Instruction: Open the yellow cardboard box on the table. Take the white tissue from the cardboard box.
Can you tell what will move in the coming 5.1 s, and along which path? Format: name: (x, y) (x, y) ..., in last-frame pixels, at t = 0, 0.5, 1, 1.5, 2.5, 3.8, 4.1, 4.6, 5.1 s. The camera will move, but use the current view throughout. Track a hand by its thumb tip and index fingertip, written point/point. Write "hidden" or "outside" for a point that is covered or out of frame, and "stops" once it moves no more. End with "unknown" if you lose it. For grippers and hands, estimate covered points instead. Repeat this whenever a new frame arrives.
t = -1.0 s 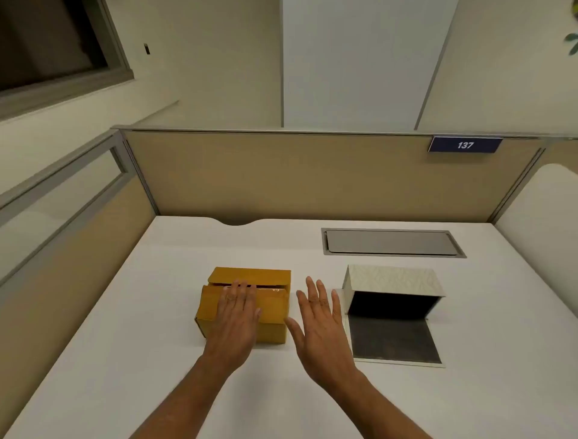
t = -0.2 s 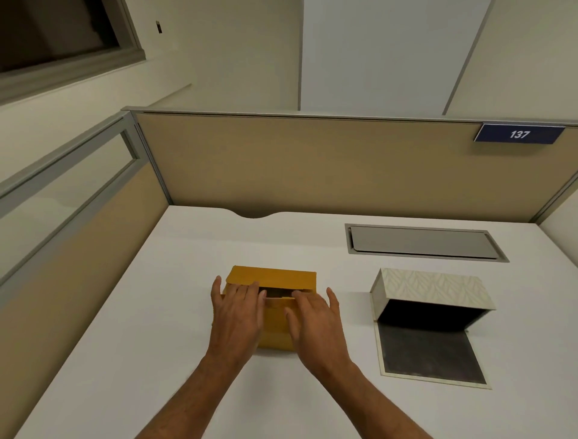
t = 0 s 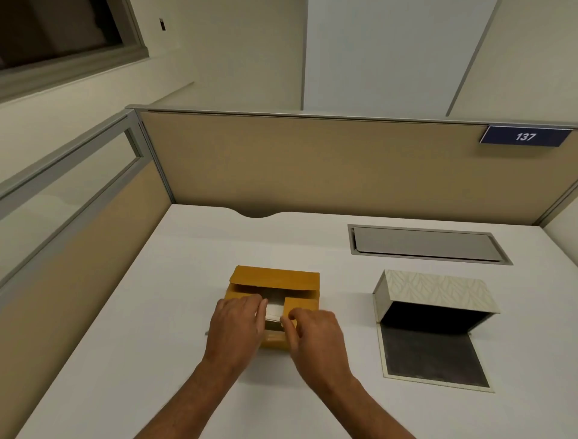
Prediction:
left hand: (266, 308)/(264, 307) (262, 296)/(262, 270) (269, 289)/(261, 262) (241, 287)/(242, 257) (229, 301)/(227, 295) (273, 311)/(265, 277) (276, 312)/(265, 274) stops
right hand: (280, 319)/(283, 317) (268, 312)/(283, 283) (268, 289)/(290, 262) (312, 284)/(312, 261) (310, 311)/(320, 305) (271, 312)/(279, 290) (273, 318)/(281, 292) (272, 322)/(283, 298) (275, 327)/(279, 295)

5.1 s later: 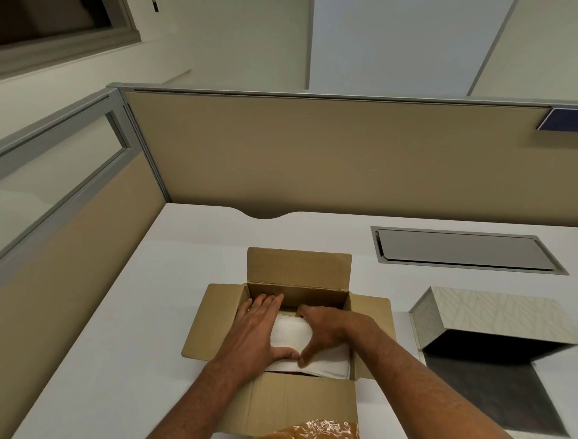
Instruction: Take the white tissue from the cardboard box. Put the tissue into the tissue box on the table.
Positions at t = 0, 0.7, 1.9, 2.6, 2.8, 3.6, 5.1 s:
stack of white tissues: (292, 342) (295, 332) (297, 307) (367, 310) (426, 330) (542, 397) (519, 374)
left hand: (302, 348)/(280, 288) (286, 349)/(284, 298) (274, 308)/(259, 262) (321, 282)/(308, 258) (361, 291)/(355, 270) (468, 353)/(430, 328) (472, 354)/(432, 335)
right hand: (297, 361)/(298, 316) (301, 349)/(299, 304) (322, 314)/(339, 270) (406, 293)/(413, 269) (471, 306)/(471, 286) outside (574, 364)/(567, 351)

